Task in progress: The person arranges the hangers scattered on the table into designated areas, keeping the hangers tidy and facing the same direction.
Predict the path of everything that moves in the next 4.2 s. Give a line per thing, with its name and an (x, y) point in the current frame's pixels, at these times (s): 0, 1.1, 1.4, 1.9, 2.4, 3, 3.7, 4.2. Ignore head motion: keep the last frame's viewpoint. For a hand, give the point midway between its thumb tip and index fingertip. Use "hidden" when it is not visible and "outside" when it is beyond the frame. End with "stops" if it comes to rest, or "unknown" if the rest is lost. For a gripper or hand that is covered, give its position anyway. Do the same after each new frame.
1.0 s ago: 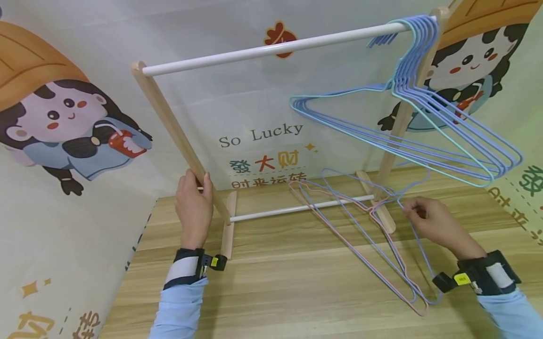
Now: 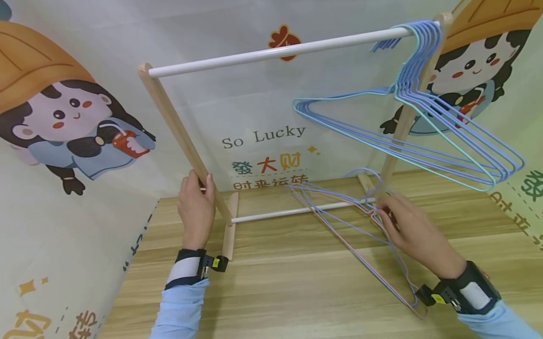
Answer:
blue wire hanger: (366, 221) (373, 190) (377, 181) (392, 157) (408, 127) (403, 125) (400, 128) (396, 128)
right hand: (364, 209) (371, 178) (375, 167) (394, 137) (415, 100) (402, 100) (401, 108) (401, 122)

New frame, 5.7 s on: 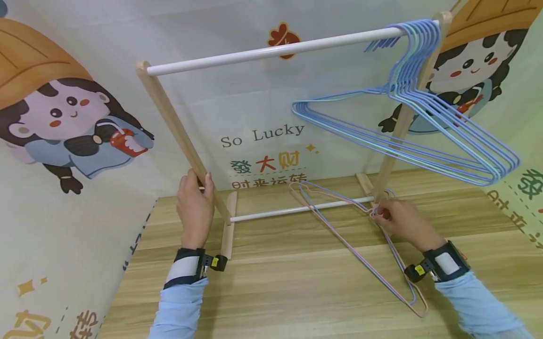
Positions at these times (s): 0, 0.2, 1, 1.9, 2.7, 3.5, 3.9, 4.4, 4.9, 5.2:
pink wire hanger: (365, 237) (365, 237) (367, 239) (368, 236) (378, 231) (389, 231) (387, 232) (377, 231) (374, 227) (374, 220)
right hand: (361, 215) (362, 221) (361, 221) (364, 218) (373, 209) (382, 211) (383, 212) (375, 211) (367, 205) (365, 201)

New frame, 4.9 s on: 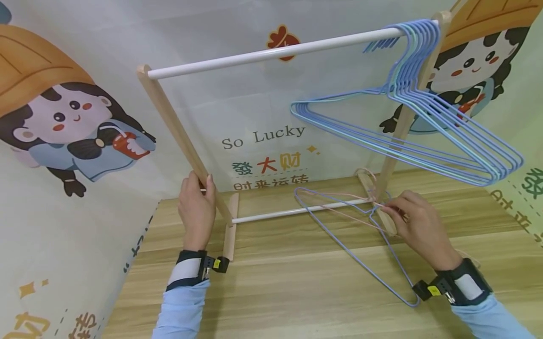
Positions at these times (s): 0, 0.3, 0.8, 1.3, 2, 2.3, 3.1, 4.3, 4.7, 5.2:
pink wire hanger: (375, 228) (375, 220) (371, 210) (369, 200) (370, 190) (371, 186) (373, 177) (372, 167) (373, 162) (376, 159)
right hand: (369, 205) (366, 201) (364, 192) (364, 185) (366, 175) (369, 174) (372, 163) (371, 150) (372, 147) (375, 141)

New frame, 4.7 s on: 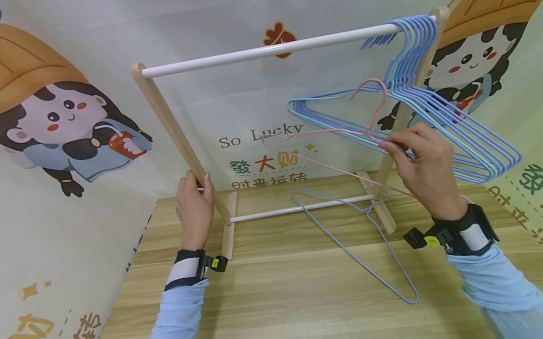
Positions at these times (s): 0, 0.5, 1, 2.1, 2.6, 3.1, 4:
pink wire hanger: (371, 160) (374, 156) (379, 148) (393, 116) (401, 108) (394, 109) (387, 124)
right hand: (370, 145) (373, 139) (378, 131) (401, 97) (406, 87) (394, 87) (385, 104)

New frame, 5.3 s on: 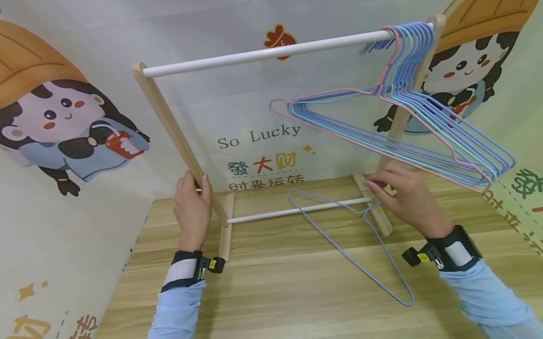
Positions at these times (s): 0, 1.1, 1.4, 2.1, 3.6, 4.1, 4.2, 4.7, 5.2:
blue wire hanger: (356, 240) (356, 242) (357, 241) (362, 236) (385, 226) (381, 229) (376, 229) (363, 229) (354, 221)
right hand: (354, 185) (355, 224) (355, 223) (362, 219) (382, 208) (375, 209) (371, 210) (356, 211) (348, 210)

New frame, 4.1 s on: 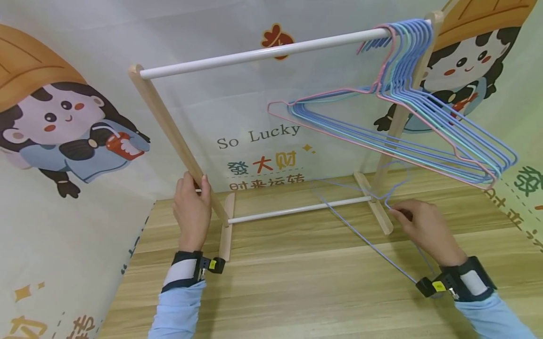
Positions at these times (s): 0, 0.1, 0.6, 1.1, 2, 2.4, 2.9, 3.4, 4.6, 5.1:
blue wire hanger: (381, 228) (377, 229) (363, 228) (354, 221) (352, 208) (357, 199) (361, 192) (364, 185) (371, 171) (377, 161)
right hand: (375, 209) (371, 209) (356, 210) (348, 210) (350, 199) (353, 191) (358, 182) (361, 175) (367, 156) (374, 146)

